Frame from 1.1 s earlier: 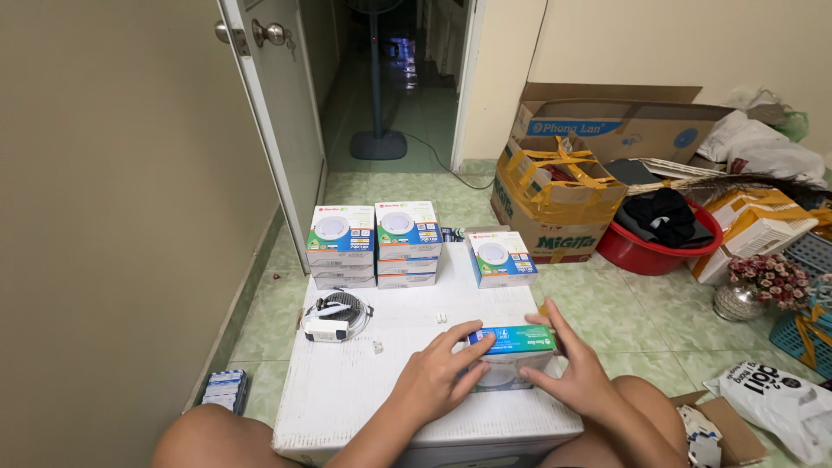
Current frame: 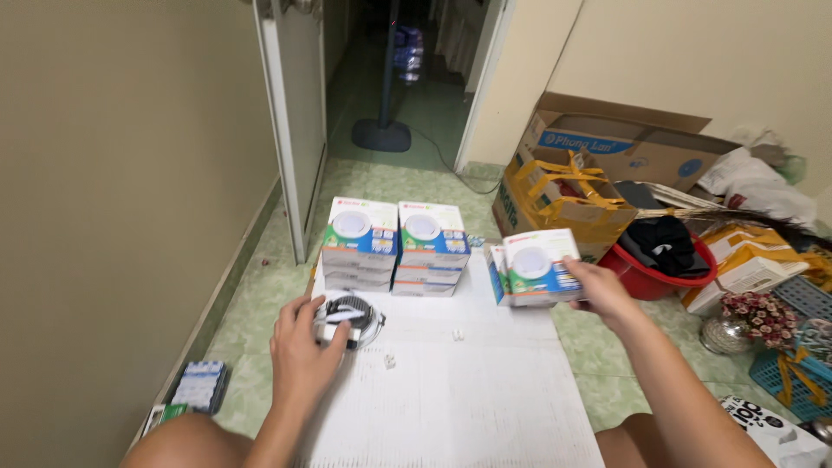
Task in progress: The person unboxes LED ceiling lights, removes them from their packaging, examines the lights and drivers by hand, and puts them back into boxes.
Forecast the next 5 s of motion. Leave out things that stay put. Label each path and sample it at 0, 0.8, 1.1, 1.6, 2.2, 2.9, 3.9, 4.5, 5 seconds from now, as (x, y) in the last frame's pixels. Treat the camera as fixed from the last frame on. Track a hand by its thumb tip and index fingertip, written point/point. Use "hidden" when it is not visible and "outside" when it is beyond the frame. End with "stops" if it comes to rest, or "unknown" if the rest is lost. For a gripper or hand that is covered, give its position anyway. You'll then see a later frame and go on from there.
blue and white LED light box: (542, 266) (489, 266) stops
left hand: (342, 325)/(323, 300) (332, 313)/(310, 295) (332, 327)/(317, 297) (362, 345)/(340, 323) (357, 342)/(345, 308) (365, 352)/(346, 315) (358, 336)/(345, 315) (350, 357)/(342, 307) (362, 348)/(347, 321)
right hand: (564, 258)/(558, 268) (512, 246)/(526, 277) (552, 266)/(558, 256) (477, 380)/(476, 368) (477, 394)/(474, 386) (495, 353)/(495, 335) (457, 343)/(457, 323) (474, 352)/(468, 338) (486, 384)/(480, 374)

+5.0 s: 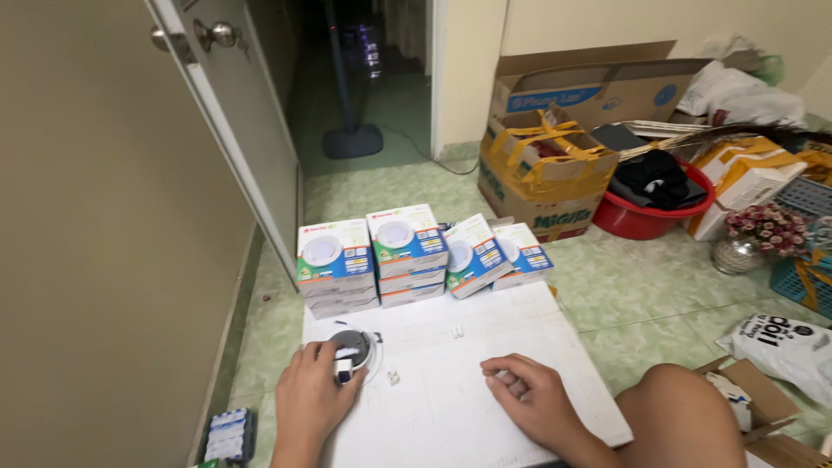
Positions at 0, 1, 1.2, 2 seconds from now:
round LED downlight with wired driver: (351, 352) (519, 389) (533, 388) (548, 410)
left hand: (361, 372)/(340, 349) (510, 416)/(508, 415) (502, 413)/(484, 418) (512, 428)/(514, 406)
right hand: (490, 380)/(481, 371) (532, 427)/(513, 350) (531, 440)/(531, 337) outside/(553, 343)

